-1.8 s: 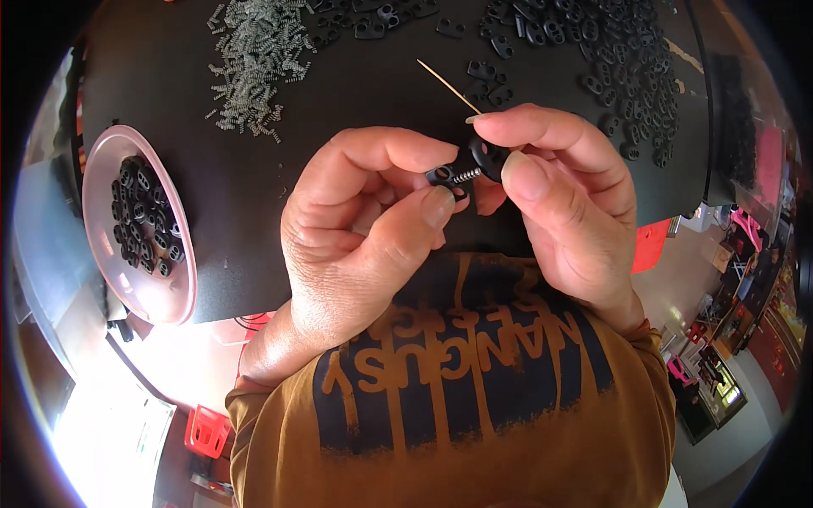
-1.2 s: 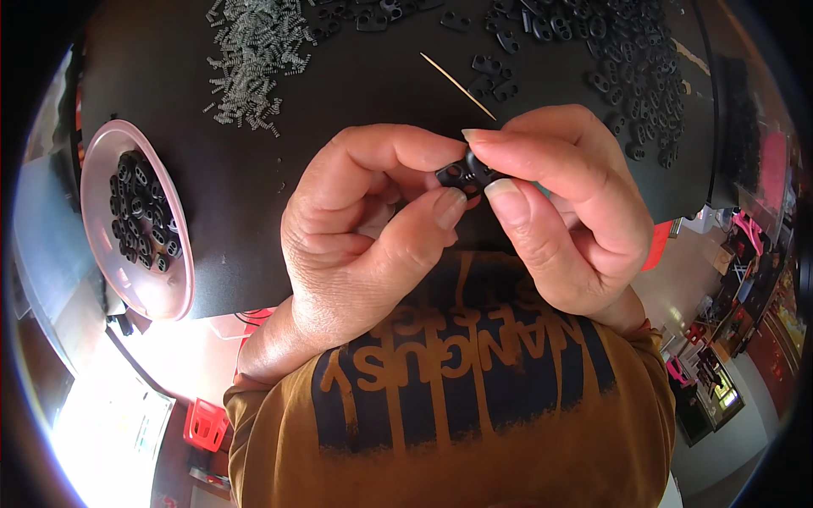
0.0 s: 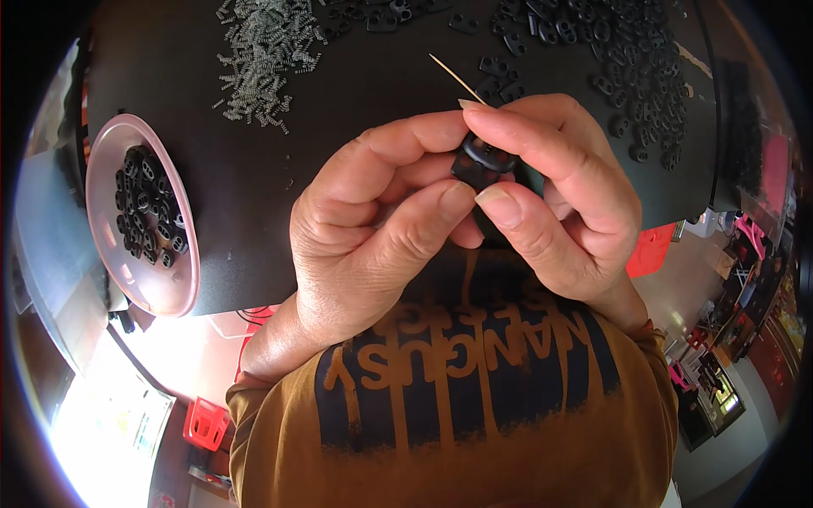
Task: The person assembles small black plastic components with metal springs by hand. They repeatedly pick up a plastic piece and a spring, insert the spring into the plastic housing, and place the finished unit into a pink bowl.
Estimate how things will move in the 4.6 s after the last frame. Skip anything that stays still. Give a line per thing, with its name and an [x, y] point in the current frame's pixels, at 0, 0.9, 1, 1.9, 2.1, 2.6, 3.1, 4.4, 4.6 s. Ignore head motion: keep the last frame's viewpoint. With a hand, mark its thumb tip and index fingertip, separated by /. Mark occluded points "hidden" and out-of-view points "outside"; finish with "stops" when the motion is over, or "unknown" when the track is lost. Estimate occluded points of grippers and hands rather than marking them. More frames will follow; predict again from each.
black oval plastic housing: [489, 155] [483, 178] [482, 177] hidden hidden hidden hidden hidden hidden
left hand: [461, 202]/[451, 113] [462, 211]/[464, 152] [461, 212]/[464, 155] [134, 262]/[97, 256] [365, 139]/[385, 105] [469, 96]/[478, 78] [474, 109]/[482, 90] [384, 228]/[389, 190] [388, 238]/[399, 200]
right hand: [496, 202]/[477, 113] [506, 207]/[468, 141] [506, 208]/[468, 143] [469, 227]/[454, 207] [470, 238]/[464, 223] [476, 248]/[464, 232] [487, 242]/[473, 224] [409, 103]/[365, 71] [385, 85]/[333, 55]

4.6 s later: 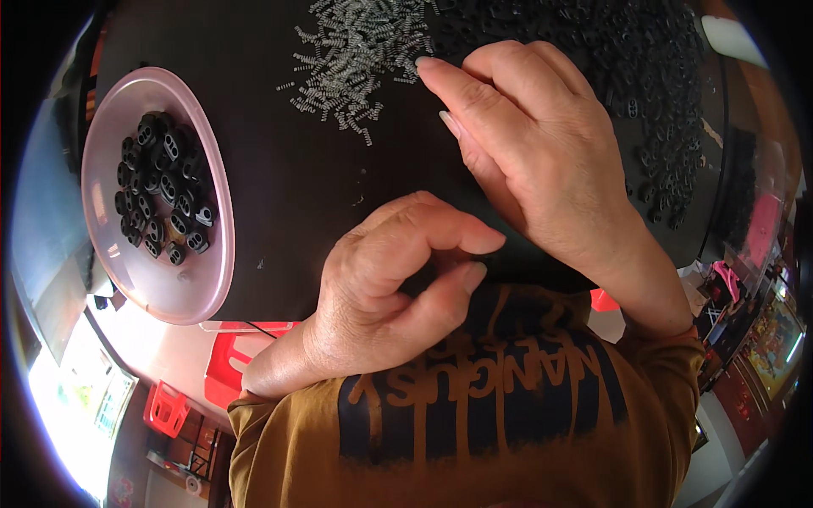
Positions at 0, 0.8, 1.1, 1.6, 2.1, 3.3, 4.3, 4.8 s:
black plastic insert: hidden [488, 263] [492, 267] [478, 255] [483, 211] [490, 226] [474, 228] [490, 236]
small metal spring: hidden [441, 92] [438, 103] [464, 114] [515, 214] [506, 224] [476, 236] [489, 228]
left hand: [461, 275]/[485, 243] [461, 279]/[487, 246] [467, 281]/[493, 252] [458, 269]/[478, 236] [468, 229]/[472, 177] [477, 239]/[482, 195] [450, 244]/[463, 214] [460, 243]/[468, 210]
right hand: [474, 118]/[441, 74] [466, 90]/[477, 80] [468, 105]/[489, 97] [489, 115]/[486, 105] [540, 215]/[564, 198] [537, 229]/[546, 221] [499, 242]/[502, 233] [518, 257]/[539, 248]

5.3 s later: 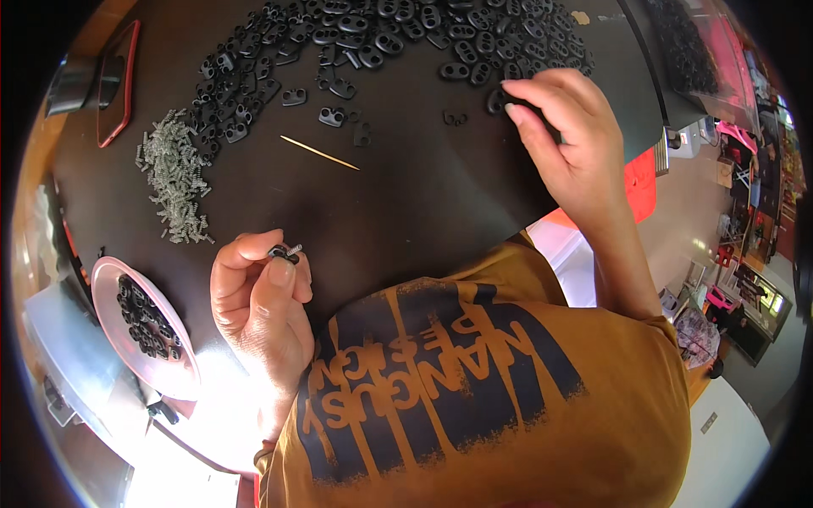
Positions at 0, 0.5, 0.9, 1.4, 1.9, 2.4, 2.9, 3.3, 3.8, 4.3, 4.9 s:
black plastic insert: [283, 254] [290, 255] [289, 256] [292, 249] [287, 239] [288, 230] [288, 225] [287, 224] [289, 228] [287, 225] [301, 234]
small metal spring: [296, 249] [301, 250] [303, 252] [307, 244] [305, 231] [306, 224] [305, 219] [300, 221] hidden hidden hidden
black oval plastic housing: [497, 99] [485, 105] [481, 108] [459, 131] [352, 190] [329, 199] [319, 192] [320, 196] [321, 203] [320, 194] [318, 204]
left hand: [276, 262]/[269, 232] [281, 262]/[278, 233] [281, 264]/[278, 235] [286, 259]/[284, 227] [284, 248]/[273, 212] [281, 245]/[278, 208] [279, 239]/[278, 209] [277, 238]/[276, 208] [283, 244]/[275, 205] [287, 251]/[274, 198] [306, 266]/[275, 185]
right hand: [526, 109]/[520, 94] [505, 112]/[501, 99] [498, 120]/[494, 104] [474, 145]/[460, 113] [355, 194]/[338, 158] [346, 227]/[330, 194] [344, 221]/[322, 194] [349, 225]/[317, 212] [345, 229]/[299, 197] [338, 225]/[298, 186] [330, 249]/[286, 186]

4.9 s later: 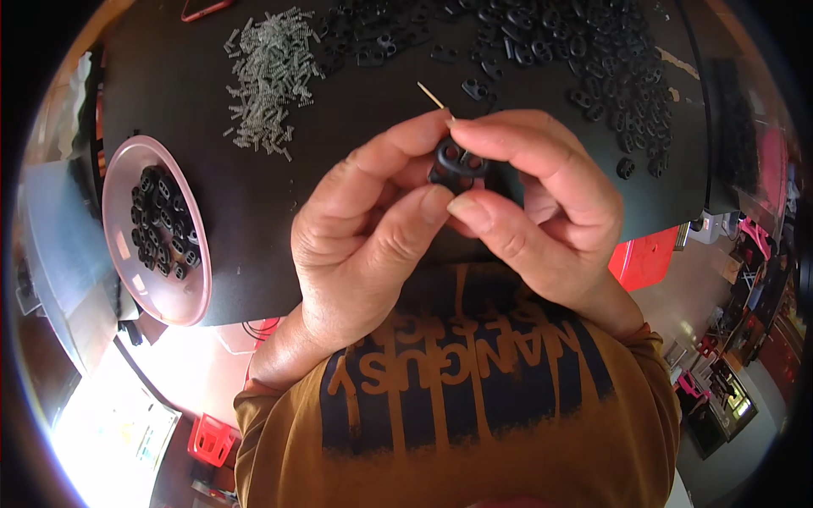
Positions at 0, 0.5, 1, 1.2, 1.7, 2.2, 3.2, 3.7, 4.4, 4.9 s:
black plastic insert: [448, 179] [463, 179] [469, 188] [466, 186] [444, 190] hidden hidden hidden hidden hidden
black oval plastic housing: [461, 159] [469, 158] [473, 171] [468, 177] [446, 181] [436, 167] hidden hidden hidden hidden
black plastic insert: [475, 89] [475, 89] [475, 89] [475, 89] [475, 89] [475, 89] [475, 91] [475, 92] [451, 162] [417, 199]
left hand: [444, 213]/[429, 121] [454, 226]/[448, 126] [455, 231]/[453, 151] [452, 219]/[450, 146] [409, 211]/[408, 155] [393, 174]/[403, 142] [201, 245]/[167, 228] [460, 105]/[473, 85] [435, 163]/[447, 131] [397, 218]/[393, 190]
right hand: [469, 205]/[462, 126] [488, 203]/[464, 123] [489, 200]/[464, 136] [472, 203]/[472, 143] [452, 215]/[465, 149] [451, 196]/[463, 141] [442, 246]/[428, 232] [492, 239]/[488, 222] [518, 200]/[506, 177] [442, 217]/[427, 189]

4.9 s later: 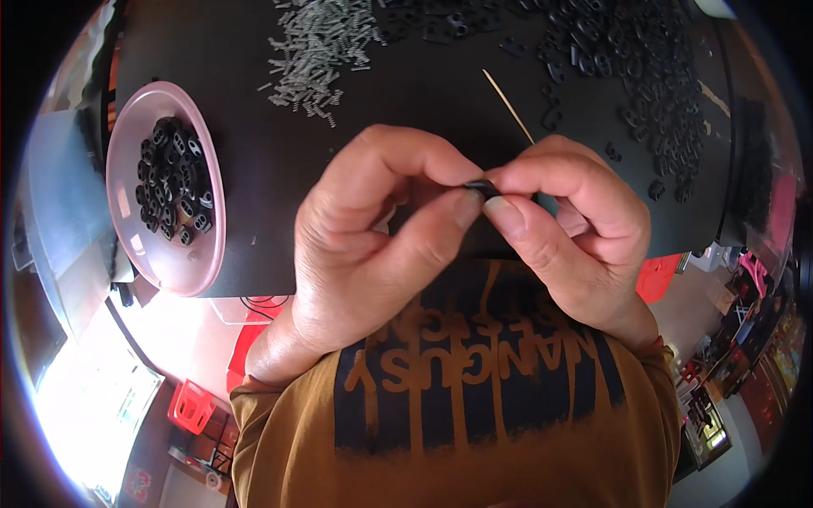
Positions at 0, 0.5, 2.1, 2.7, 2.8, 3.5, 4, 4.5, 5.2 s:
black plastic insert: [480, 189] [428, 223] [395, 201] [399, 177] [414, 174] [437, 163] [432, 164] [439, 163] [448, 157]
small metal spring: hidden hidden [363, 88] [438, 176] [441, 181] [459, 173] [456, 168] [452, 164] [465, 159]
left hand: [458, 206]/[463, 176] [405, 207]/[424, 178] [377, 215]/[394, 176] [372, 180]/[399, 129] [383, 180]/[406, 128] [417, 177]/[426, 135] [412, 171]/[417, 136] [424, 169]/[424, 135] [430, 169]/[434, 136]
right hand: [506, 212]/[497, 181] [463, 217]/[439, 210] [394, 100]/[386, 85] [468, 173]/[472, 153] [473, 179]/[477, 159] [493, 174]/[500, 153] [490, 174]/[499, 154] [482, 177]/[484, 157] [494, 174]/[501, 153]

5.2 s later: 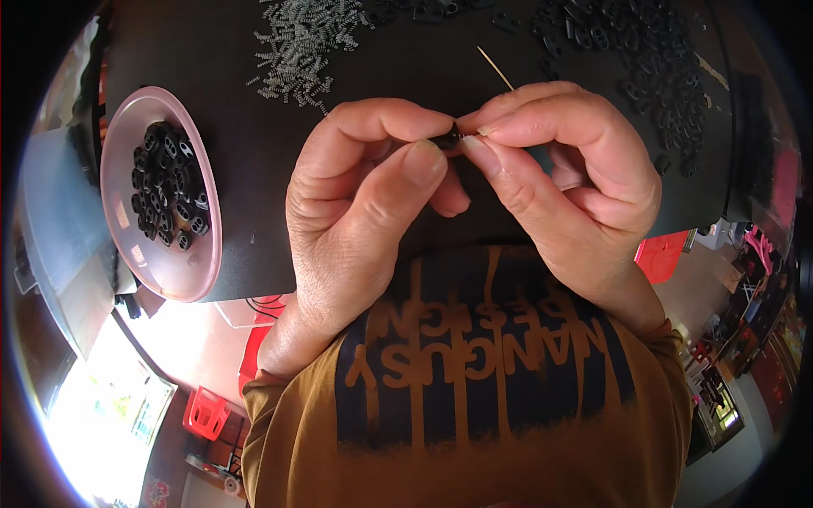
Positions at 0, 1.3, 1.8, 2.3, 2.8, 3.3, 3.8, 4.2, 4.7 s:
black plastic insert: [446, 137] [457, 160] [486, 158] [486, 164] [430, 154] [422, 150] [426, 153] [515, 184] [545, 182]
small metal spring: [464, 138] [481, 156] [502, 153] [497, 163] [436, 147] [426, 143] [430, 147] [531, 186] [567, 190]
black oval plastic housing: [662, 164] [662, 164] [662, 164] [662, 164] [662, 164] [662, 164] [662, 170] [636, 181] [612, 189]
left hand: [427, 150]/[429, 117] [442, 175]/[434, 141] [463, 188]/[454, 146] [447, 162]/[464, 141] [413, 147]/[424, 133] [405, 145]/[417, 133] [410, 149]/[422, 136] [508, 179]/[507, 160] [542, 179]/[539, 155]
right hand: [496, 153]/[501, 129] [499, 179]/[500, 135] [539, 149]/[513, 126] [528, 184]/[511, 147] [543, 223]/[552, 206] [694, 167]/[701, 158] [657, 179]/[669, 171] [636, 201]/[642, 150] [625, 210]/[609, 151]

